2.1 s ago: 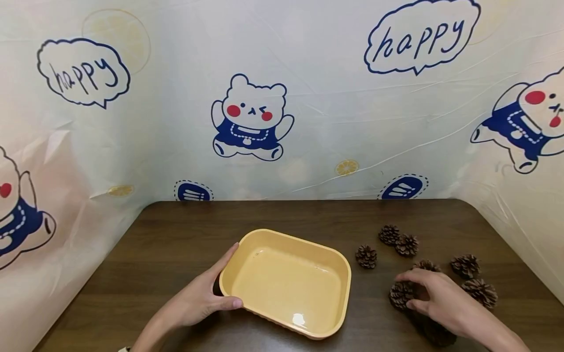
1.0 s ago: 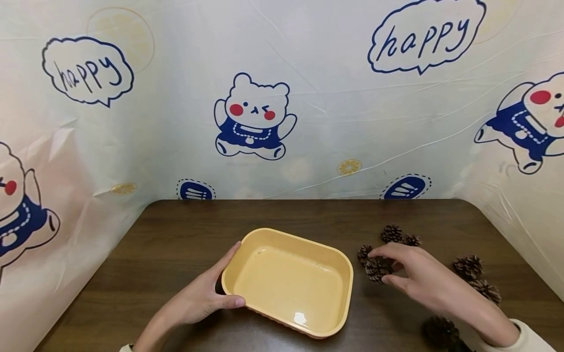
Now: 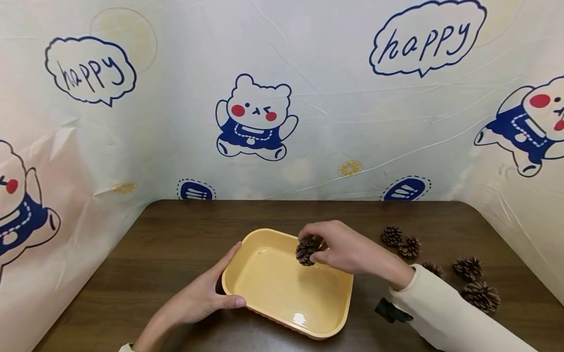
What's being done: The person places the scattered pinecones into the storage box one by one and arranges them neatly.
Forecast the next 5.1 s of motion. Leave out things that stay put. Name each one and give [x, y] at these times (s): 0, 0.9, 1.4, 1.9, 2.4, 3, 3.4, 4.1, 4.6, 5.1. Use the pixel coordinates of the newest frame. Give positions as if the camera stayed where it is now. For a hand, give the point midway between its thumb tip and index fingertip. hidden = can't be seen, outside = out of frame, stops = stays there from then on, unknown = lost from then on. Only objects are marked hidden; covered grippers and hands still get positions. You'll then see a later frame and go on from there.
small brown pinecone: [308, 251] [265, 249] [261, 256] stops
right hand: [296, 252] [255, 249] [250, 256] [249, 254] [248, 252] [248, 252] [248, 251] [249, 248] [258, 243] [280, 242]

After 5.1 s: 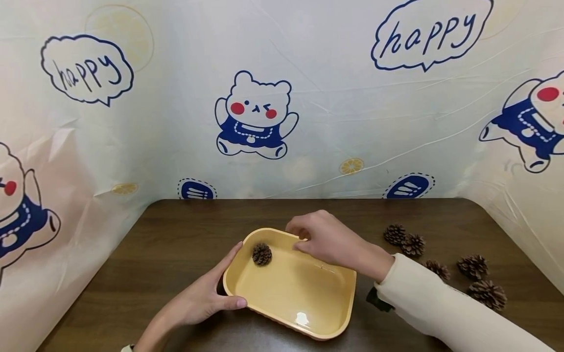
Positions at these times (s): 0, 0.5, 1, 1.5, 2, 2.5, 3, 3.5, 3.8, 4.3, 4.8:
small brown pinecone: hidden [444, 332] [444, 332] [444, 332] [444, 332] [444, 332] [444, 332] [445, 330] [446, 330] [443, 327] [436, 322]
right hand: [282, 242] [322, 246] [358, 269] [396, 294] [419, 311] [436, 326] [435, 330] [435, 329] [436, 330] [435, 331] [427, 325]

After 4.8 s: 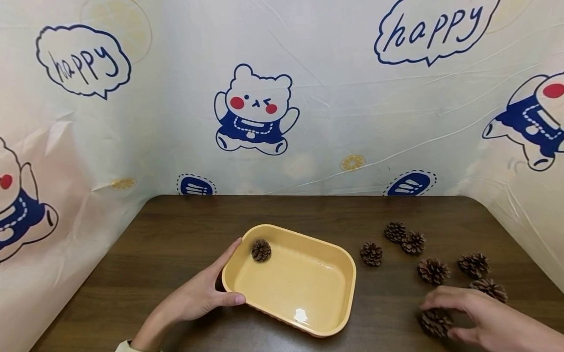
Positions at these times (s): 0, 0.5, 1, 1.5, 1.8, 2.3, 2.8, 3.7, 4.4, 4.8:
small brown pinecone: [436, 321] [424, 310] [409, 297] [386, 285] [370, 280] [340, 274] [311, 269] [286, 258] stops
right hand: [426, 323] [413, 314] [396, 300] [374, 287] [358, 282] [326, 277] [298, 271] [274, 258] [269, 256] [269, 256]

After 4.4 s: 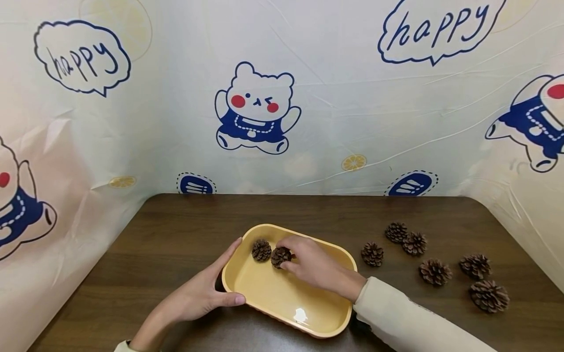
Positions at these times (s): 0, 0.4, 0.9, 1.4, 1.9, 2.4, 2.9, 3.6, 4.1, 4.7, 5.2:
right hand: [270, 256] [270, 256] [271, 256] [271, 255] [270, 256] [272, 258] [274, 254] [274, 253] [274, 253] [280, 250] [295, 248]

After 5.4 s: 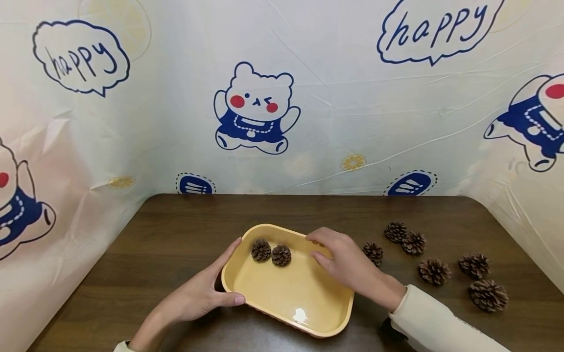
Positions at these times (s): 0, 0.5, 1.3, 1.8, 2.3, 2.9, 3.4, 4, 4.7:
right hand: [300, 248] [317, 245] [352, 240] [362, 244] [365, 246] [364, 249] stops

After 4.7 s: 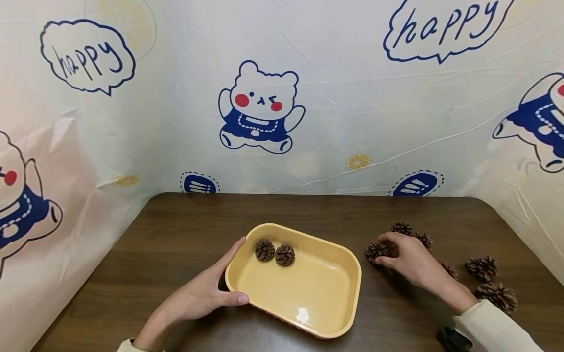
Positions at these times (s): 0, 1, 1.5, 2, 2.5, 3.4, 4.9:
small brown pinecone: [377, 253] [375, 247] [371, 242] [362, 241] [344, 243] [315, 254] [306, 263]
right hand: [367, 252] [366, 246] [361, 241] [352, 240] [336, 244] [306, 254] [297, 262]

